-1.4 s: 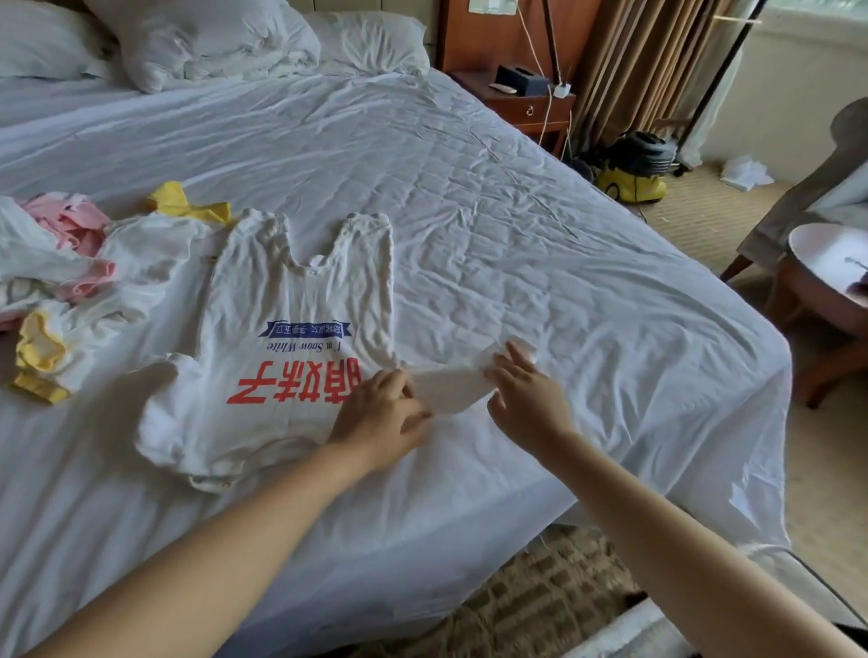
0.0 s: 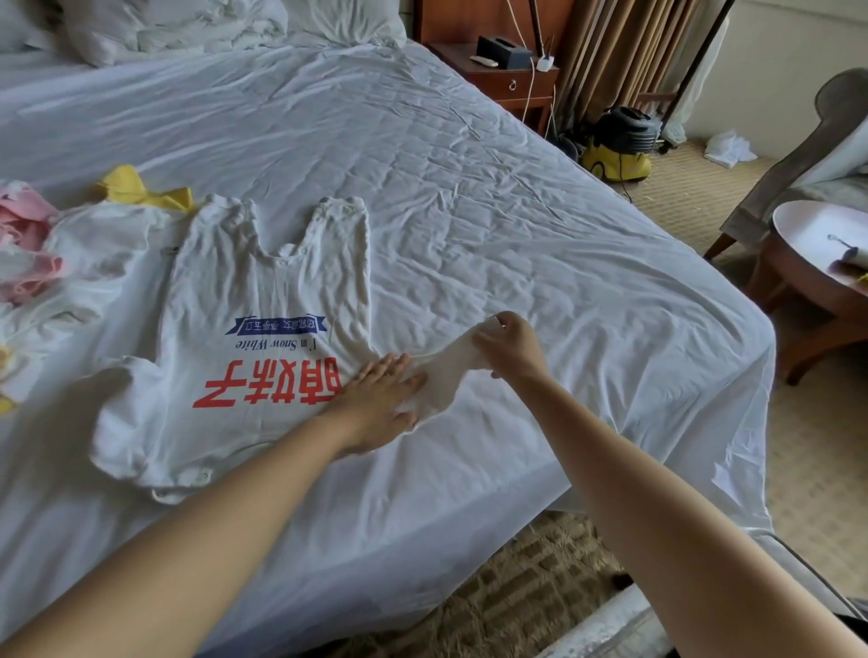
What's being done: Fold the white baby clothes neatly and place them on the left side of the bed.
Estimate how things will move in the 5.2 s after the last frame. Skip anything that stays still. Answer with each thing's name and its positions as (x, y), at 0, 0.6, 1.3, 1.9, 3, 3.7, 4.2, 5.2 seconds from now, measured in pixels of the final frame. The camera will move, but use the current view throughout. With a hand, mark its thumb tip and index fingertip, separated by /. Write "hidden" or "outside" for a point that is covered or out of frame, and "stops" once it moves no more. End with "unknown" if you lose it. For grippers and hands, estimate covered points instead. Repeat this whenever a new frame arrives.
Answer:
white baby romper with red and blue print: (271, 342) (259, 336) (259, 338) (263, 341) (272, 336) (227, 350) (226, 347) (221, 361)
left hand: (414, 403)/(422, 363) (276, 321)/(283, 345) (258, 415)/(265, 384) (228, 359)/(204, 347) (269, 397)/(268, 357) (111, 507)/(141, 470) (112, 515)/(138, 469) (156, 461)/(115, 420)
right hand: (480, 338)/(479, 332) (302, 309)/(293, 326) (314, 413)/(308, 367) (316, 411)/(317, 381) (301, 396)/(305, 353) (94, 390)/(62, 369) (113, 390)/(98, 360) (209, 312)/(170, 271)

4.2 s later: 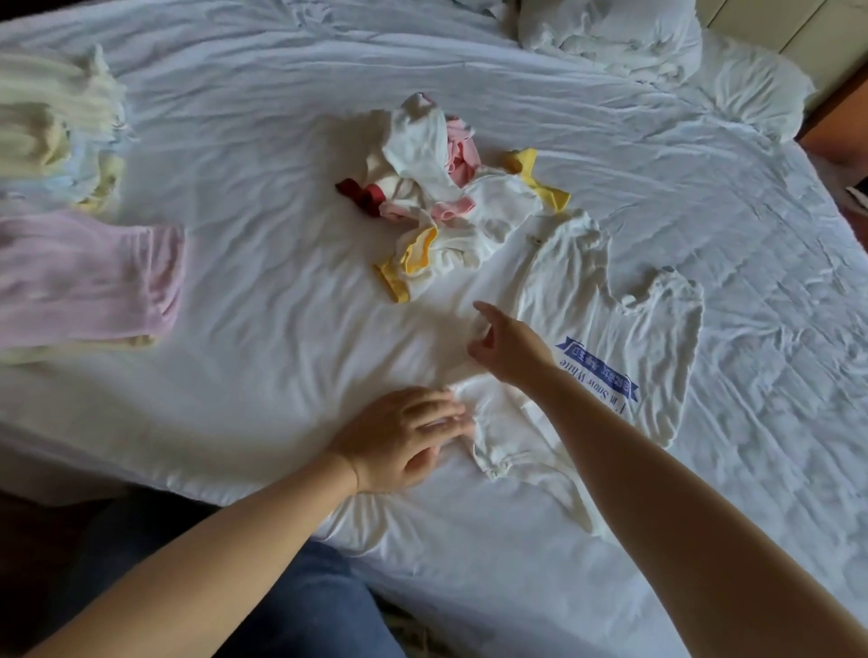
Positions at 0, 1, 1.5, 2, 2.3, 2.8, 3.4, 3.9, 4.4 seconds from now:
white baby romper with red and blue print: (591, 380) (605, 400) (614, 396) (615, 397) (611, 390) (614, 396) (620, 395) (601, 385) (606, 392)
left hand: (438, 442)/(469, 421) (494, 430)/(497, 383) (447, 433)/(488, 418) (556, 441)/(538, 440) (545, 452)/(539, 449) (550, 456)/(543, 454) (575, 440)/(576, 433) (553, 441)/(559, 390) (469, 457)/(523, 431)
right hand: (474, 342)/(472, 309) (637, 362)/(636, 312) (641, 433)/(639, 422) (646, 440)/(637, 477) (603, 466)/(618, 493) (663, 431)/(661, 442) (650, 444)/(643, 423) (595, 467)/(596, 416) (611, 526)/(604, 463)

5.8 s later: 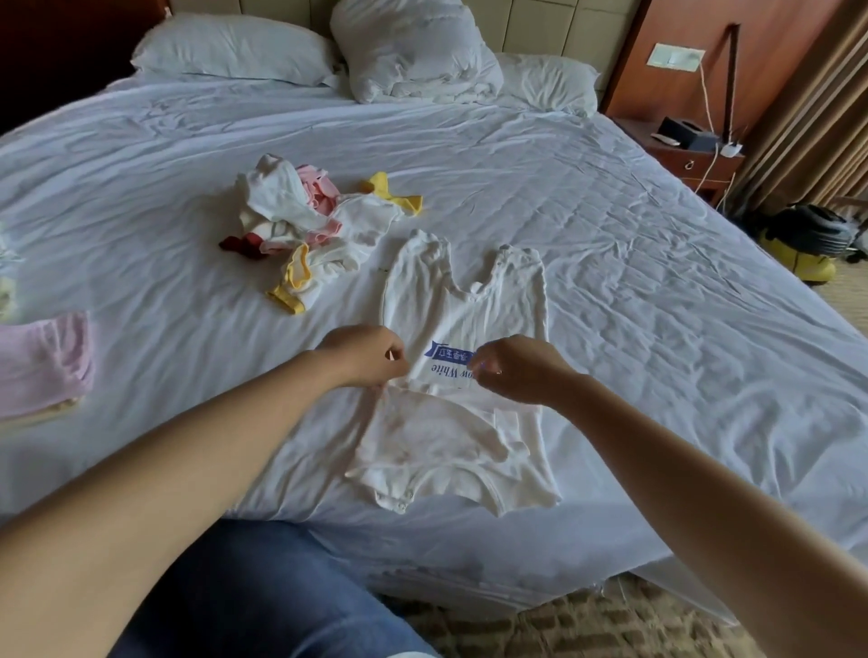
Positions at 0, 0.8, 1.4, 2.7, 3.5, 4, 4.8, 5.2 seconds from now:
left hand: (404, 363)/(396, 374) (409, 252)/(397, 253) (386, 223)/(383, 223) (429, 319)/(412, 281) (467, 293)/(469, 282) (503, 300)/(506, 278) (495, 310)/(499, 291) (489, 304)/(498, 287)
right hand: (478, 369)/(467, 368) (442, 252)/(448, 234) (438, 223)/(434, 215) (454, 298)/(427, 273) (518, 286)/(495, 272) (523, 267)/(520, 251) (518, 262)/(516, 244) (524, 260)/(516, 255)

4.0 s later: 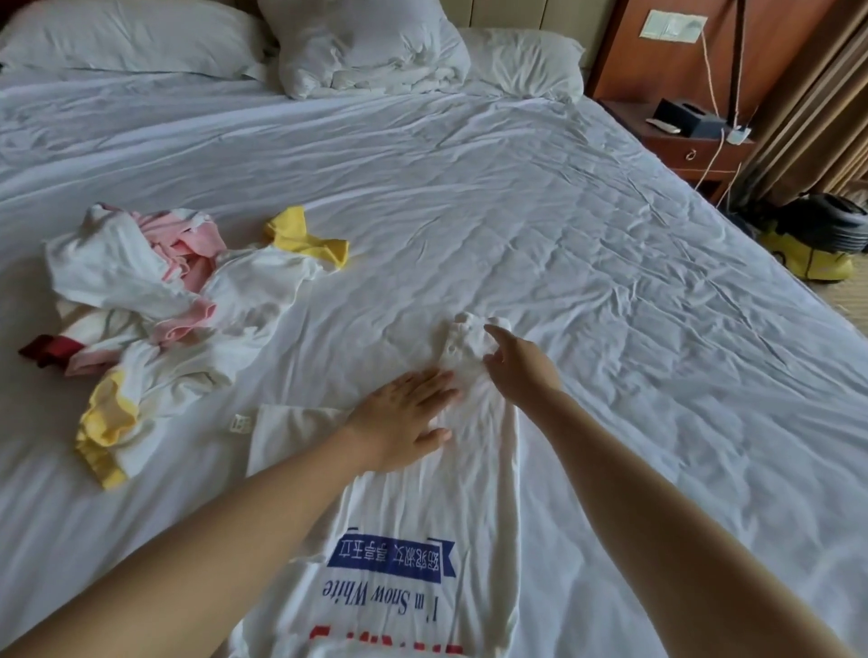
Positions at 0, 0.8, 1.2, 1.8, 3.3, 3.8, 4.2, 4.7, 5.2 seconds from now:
white baby romper with red and blue print: (393, 556) (393, 558) (389, 568) (367, 629) (369, 640) (362, 650) (375, 618) (379, 622) (364, 634)
left hand: (454, 425)/(462, 378) (445, 431)/(454, 391) (431, 436)/(448, 399) (395, 501)/(405, 449) (282, 583)/(293, 536) (281, 572)/(285, 562) (355, 475)/(356, 417) (374, 489)/(366, 420) (335, 626)/(341, 534)
right hand: (488, 353)/(484, 325) (482, 341)/(478, 313) (482, 370)/(471, 358) (454, 547)/(441, 530) (325, 570)/(316, 519) (339, 571)/(323, 549) (431, 461)/(426, 412) (395, 487)/(423, 420) (385, 597)/(410, 518)

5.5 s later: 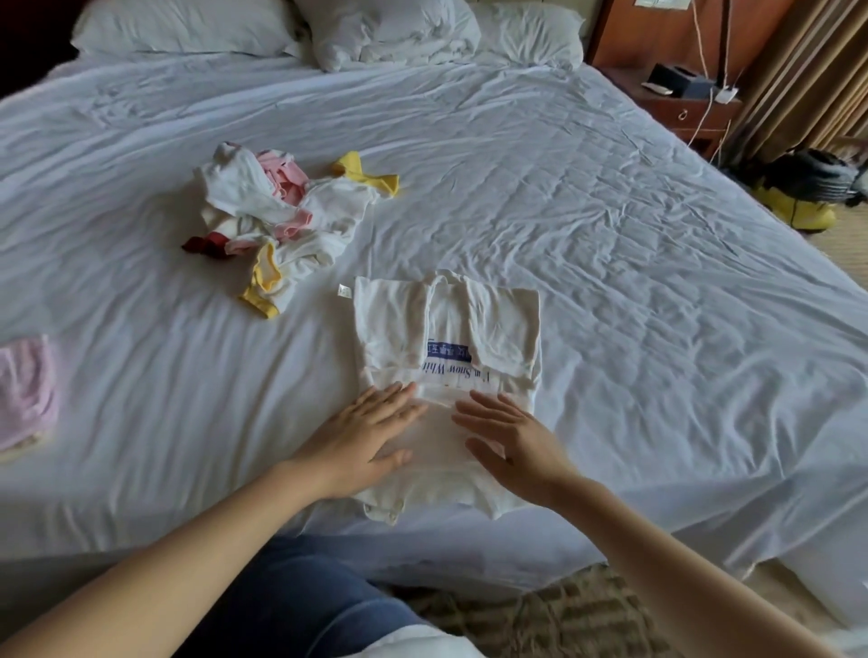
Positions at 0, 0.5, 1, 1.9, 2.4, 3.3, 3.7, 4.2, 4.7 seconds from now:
white baby romper with red and blue print: (443, 391) (446, 402) (447, 400) (450, 334) (441, 326) (443, 335) (444, 337) (446, 341) (430, 333)
left hand: (416, 449)/(427, 393) (378, 517)/(416, 453) (386, 436)/(365, 458) (405, 274)/(381, 286) (398, 285)/(388, 276) (434, 347)/(421, 303) (388, 353)/(384, 330) (389, 351)/(388, 330) (350, 335)/(355, 301)
right hand: (466, 435)/(451, 409) (489, 505)/(469, 444) (501, 457)/(497, 465) (493, 286)/(497, 300) (483, 302)/(481, 285) (458, 341)/(464, 307) (495, 354)/(493, 329) (496, 354)/(496, 327) (485, 338)/(478, 301)

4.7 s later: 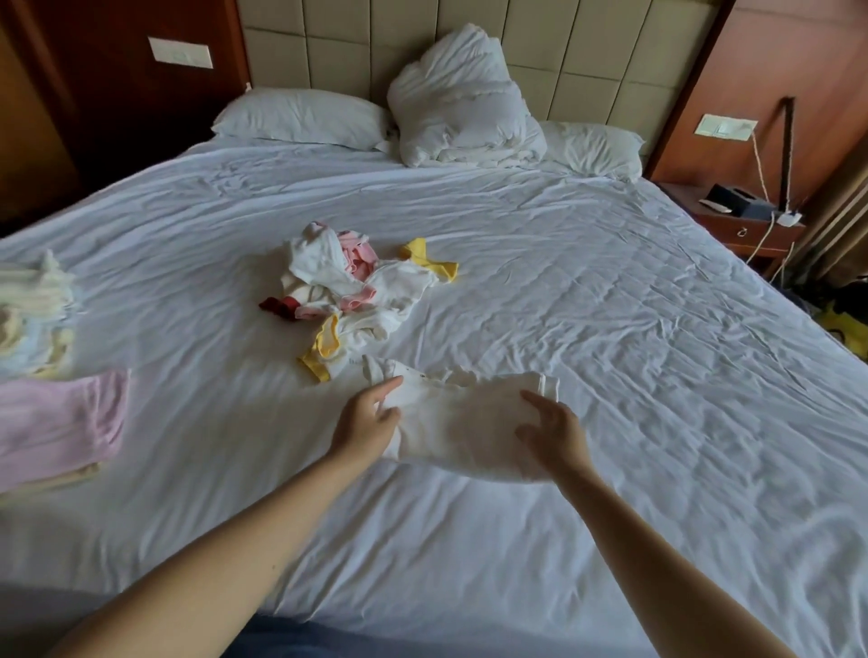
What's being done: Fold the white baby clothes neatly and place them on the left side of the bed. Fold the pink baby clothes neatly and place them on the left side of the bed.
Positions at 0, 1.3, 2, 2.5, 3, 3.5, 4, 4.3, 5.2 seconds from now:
white baby romper with red and blue print: (468, 423) (21, 442) (24, 452) (44, 457) (9, 464) stops
pink and white baby garment: (334, 269) (334, 269) (334, 269) (334, 269) (334, 269) (334, 269) (320, 257) (314, 261) (301, 258)
left hand: (390, 411)/(400, 379) outside outside outside outside (215, 356)/(216, 329) (274, 299)/(278, 281) (258, 286)/(260, 262) (273, 288)/(269, 249)
right hand: (521, 435)/(518, 395) (38, 412)/(42, 363) outside outside (48, 461)/(33, 425) (266, 349)/(254, 321) (296, 272)/(307, 244) (294, 280)/(300, 286) (291, 272)/(290, 272)

